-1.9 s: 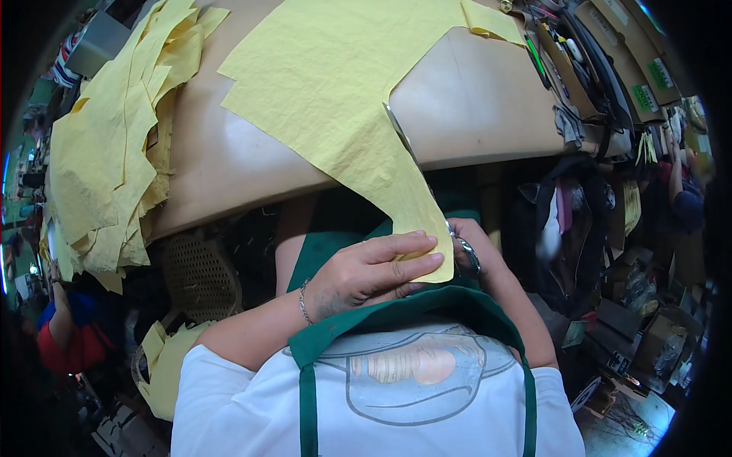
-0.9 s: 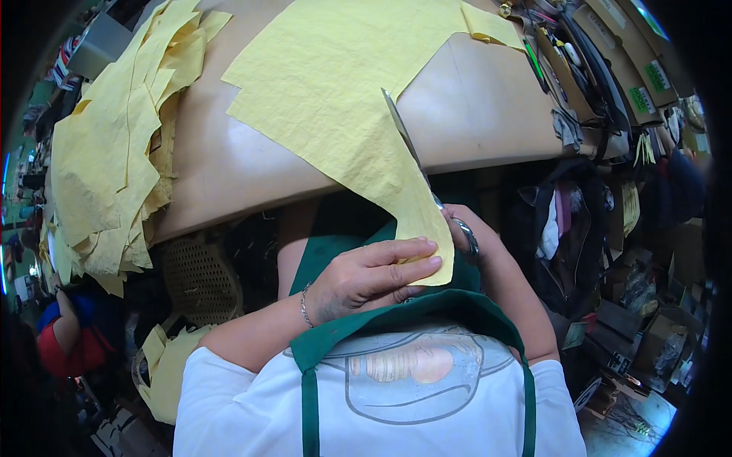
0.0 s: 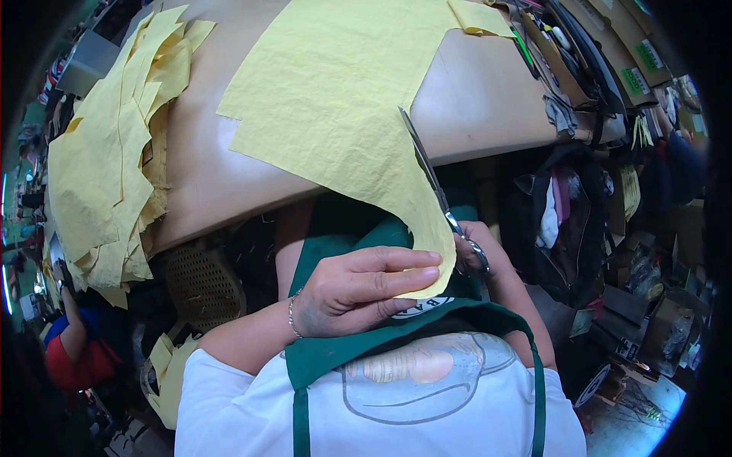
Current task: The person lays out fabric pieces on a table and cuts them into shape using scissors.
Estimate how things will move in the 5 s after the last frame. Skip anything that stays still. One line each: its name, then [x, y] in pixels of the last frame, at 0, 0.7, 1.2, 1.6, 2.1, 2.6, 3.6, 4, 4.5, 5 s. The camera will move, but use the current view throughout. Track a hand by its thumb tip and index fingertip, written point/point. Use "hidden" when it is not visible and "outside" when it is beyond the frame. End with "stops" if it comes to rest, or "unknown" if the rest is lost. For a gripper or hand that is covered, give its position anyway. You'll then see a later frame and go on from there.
yellow fabric piece: [341, 89] [348, 90] [344, 87] [300, 58] [258, 67] [258, 59] [269, 72] [267, 68] [265, 80] [265, 90]
large metal scissors: [447, 213] [451, 213] [445, 199] [397, 173] [386, 167] [445, 193] [448, 191] [434, 189] [403, 194] [394, 194]
left hand: [406, 304]/[435, 276] [418, 327]/[454, 300] [247, 111]/[223, 96] [202, 65]/[197, 51] [322, 205]/[303, 188] [424, 217]/[420, 151] [372, 205]/[385, 169] [337, 190]/[358, 158] [343, 205]/[356, 167] [350, 217]/[368, 186]
right hand: [448, 236]/[455, 250] [454, 245]/[451, 258] [468, 234]/[462, 252] [410, 198]/[427, 223] [389, 205]/[413, 223] [467, 242]/[468, 248] [469, 243]/[479, 238] [455, 241]/[467, 238] [431, 235]/[443, 244] [416, 221]/[429, 234]

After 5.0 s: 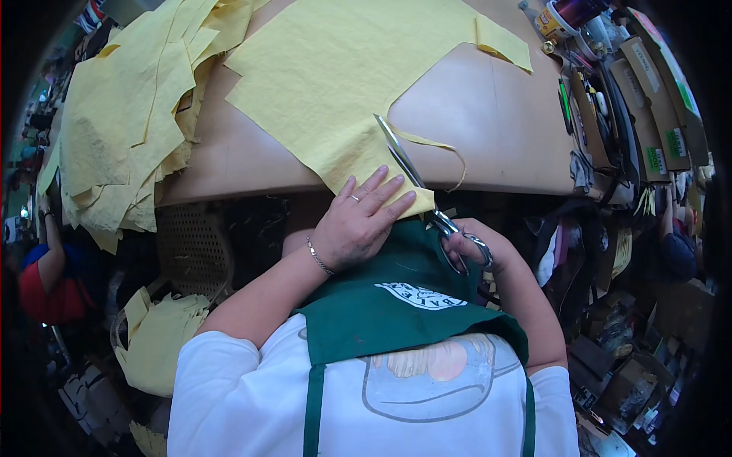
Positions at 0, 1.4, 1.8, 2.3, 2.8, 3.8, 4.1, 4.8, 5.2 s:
yellow fabric piece: [337, 75] [342, 82] [345, 84] [346, 84] [349, 83] [358, 93] [358, 96] [371, 101] [383, 103]
large metal scissors: [430, 209] [424, 215] [429, 219] [429, 219] [429, 220] [441, 213] [441, 211] [452, 218] [458, 226]
left hand: [386, 220]/[413, 196] [396, 233]/[423, 204] [402, 232]/[429, 205] [405, 231]/[429, 205] [407, 229]/[432, 203] [423, 240]/[448, 213] [425, 245]/[450, 218] [439, 244]/[466, 214] [449, 248]/[478, 218]
right hand: [450, 240]/[450, 252] [430, 261]/[440, 263] [440, 263]/[448, 266] [437, 261]/[447, 267] [436, 261]/[448, 268] [449, 257]/[441, 263] [453, 252]/[440, 257] [443, 256]/[443, 256] [451, 263]/[452, 264]

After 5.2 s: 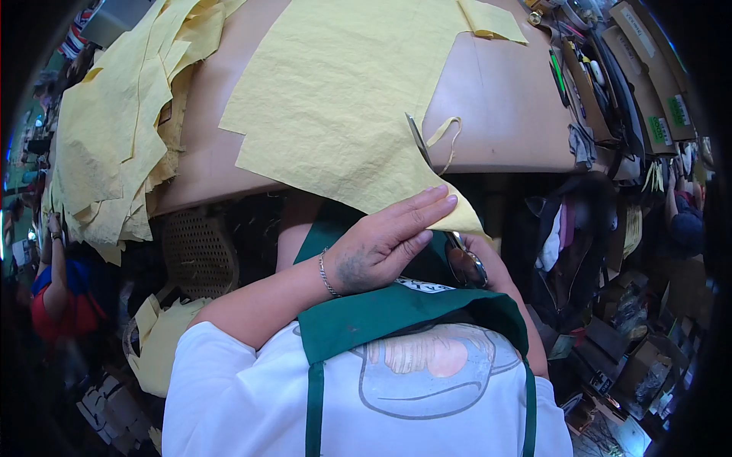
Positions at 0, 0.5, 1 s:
yellow fabric piece: [341, 89] [364, 88] [391, 90]
large metal scissors: [448, 211] [457, 216] [466, 224]
left hand: [427, 236]/[457, 201] [434, 235]/[462, 199] [453, 232]/[478, 196]
right hand: [441, 251]/[445, 252] [449, 261]/[455, 268] [456, 265]/[461, 273]

